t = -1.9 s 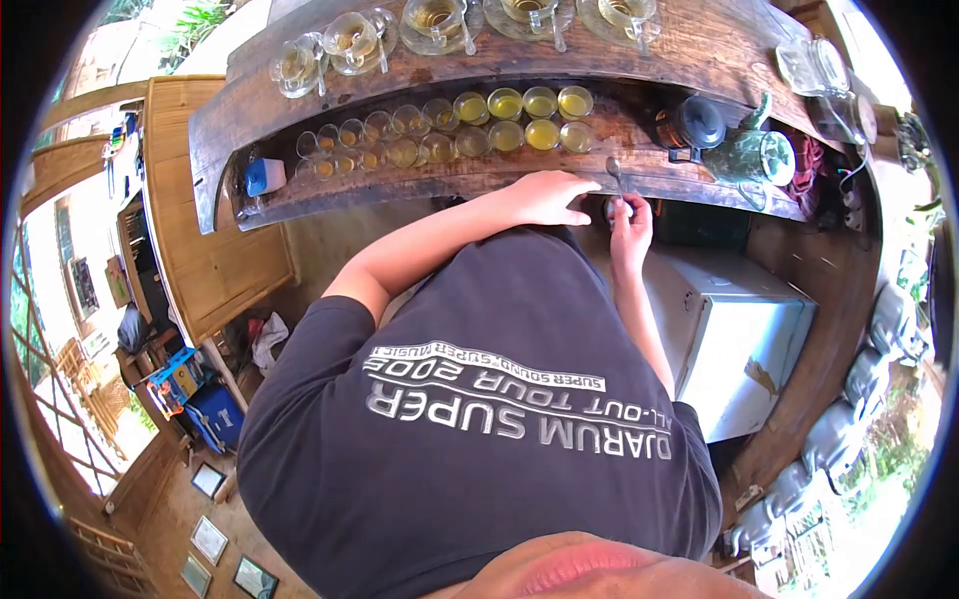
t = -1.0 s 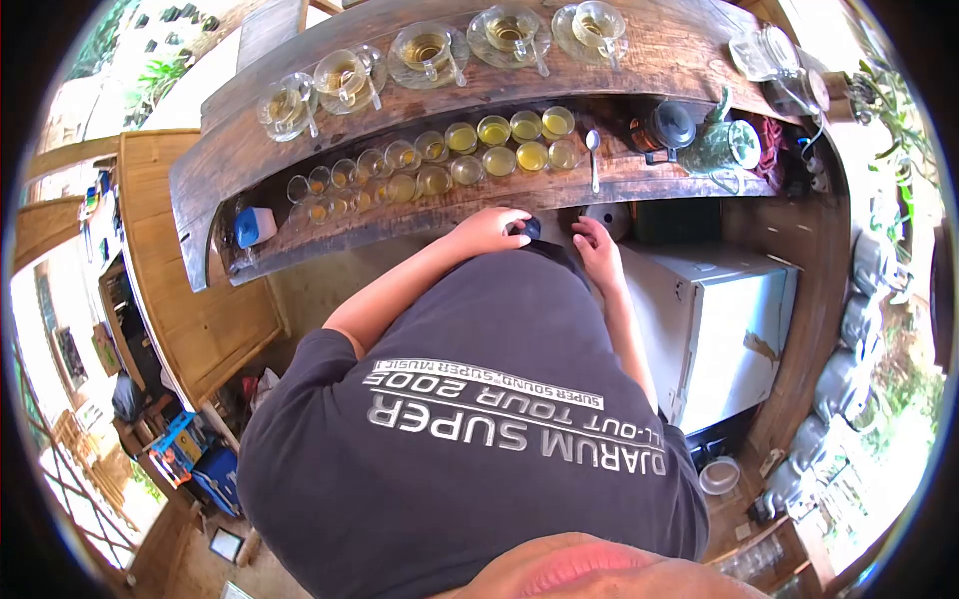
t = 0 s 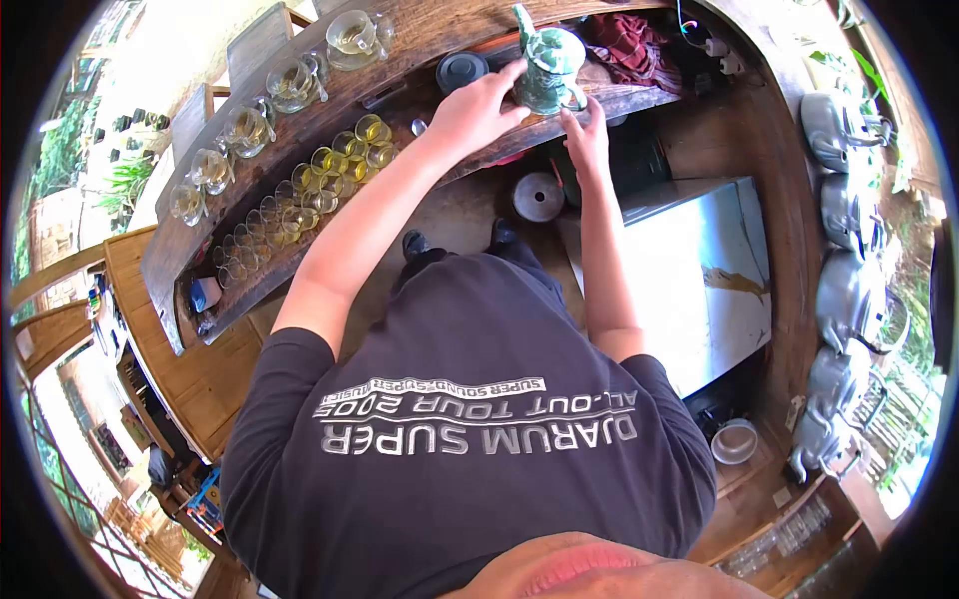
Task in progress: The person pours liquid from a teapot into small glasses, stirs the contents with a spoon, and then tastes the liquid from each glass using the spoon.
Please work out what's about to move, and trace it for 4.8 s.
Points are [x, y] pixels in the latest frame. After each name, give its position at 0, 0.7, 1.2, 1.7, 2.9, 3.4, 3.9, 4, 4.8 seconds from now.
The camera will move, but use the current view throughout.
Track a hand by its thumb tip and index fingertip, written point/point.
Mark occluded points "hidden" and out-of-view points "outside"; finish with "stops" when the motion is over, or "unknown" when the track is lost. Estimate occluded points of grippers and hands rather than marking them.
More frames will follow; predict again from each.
green and white mottled teapot: [548, 70] [576, 66] [456, 7] [294, 259] [265, 280] [262, 280] [260, 281] [259, 282] [237, 292]
left hand: [526, 108]/[519, 64] [561, 82]/[559, 45] [416, 82]/[380, 8] [291, 292]/[262, 259] [266, 299]/[249, 270] [268, 298]/[250, 266] [269, 298]/[254, 267] [270, 298]/[254, 267] [260, 317]/[235, 287]
right hand: [565, 104]/[581, 97] [598, 97]/[592, 116] [530, 67]/[531, 102] [322, 259]/[341, 276] [289, 289]/[306, 295] [288, 288]/[305, 295] [288, 289]/[306, 296] [287, 289]/[305, 297] [278, 301]/[297, 311]

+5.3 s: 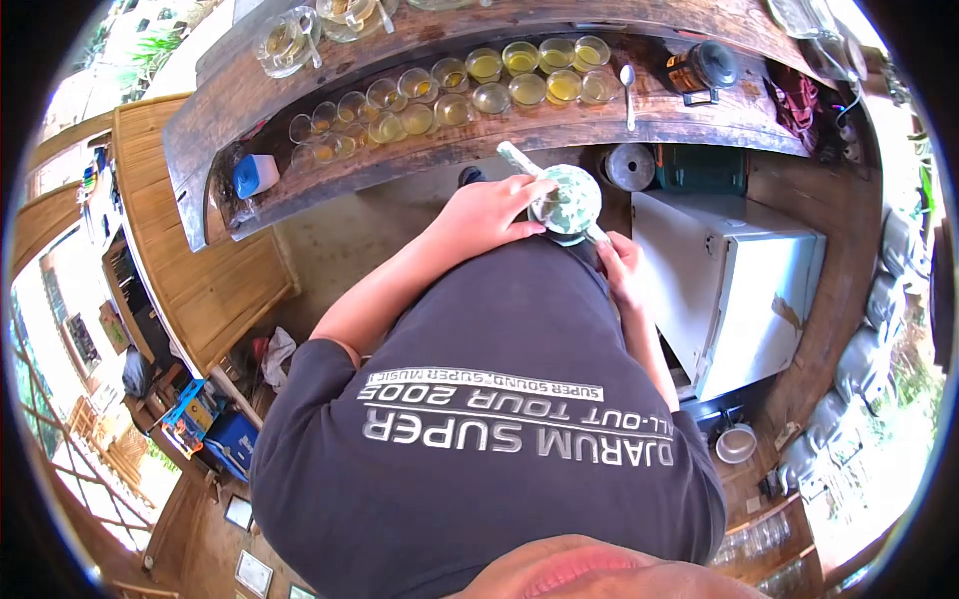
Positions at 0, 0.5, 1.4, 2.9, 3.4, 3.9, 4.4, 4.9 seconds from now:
metal spoon: [628, 94] [628, 94] [628, 94] [613, 125] [430, 158] [395, 136] [376, 124] [370, 128]
green and white mottled teapot: [565, 202] [749, 204] [779, 108] [752, 97] stops
left hand: [540, 225]/[547, 176] [726, 230]/[766, 185] [767, 151]/[775, 90] [395, 191]/[382, 165] [366, 165]/[360, 146] [347, 192]/[333, 178] [360, 154]/[353, 126] [360, 150]/[357, 118]
right hand: [592, 239]/[601, 259] [745, 237]/[742, 255] [775, 136]/[773, 152] [603, 130]/[602, 141] [448, 164]/[448, 155] [391, 151]/[391, 138] [376, 116]/[381, 110] [370, 120]/[377, 121]

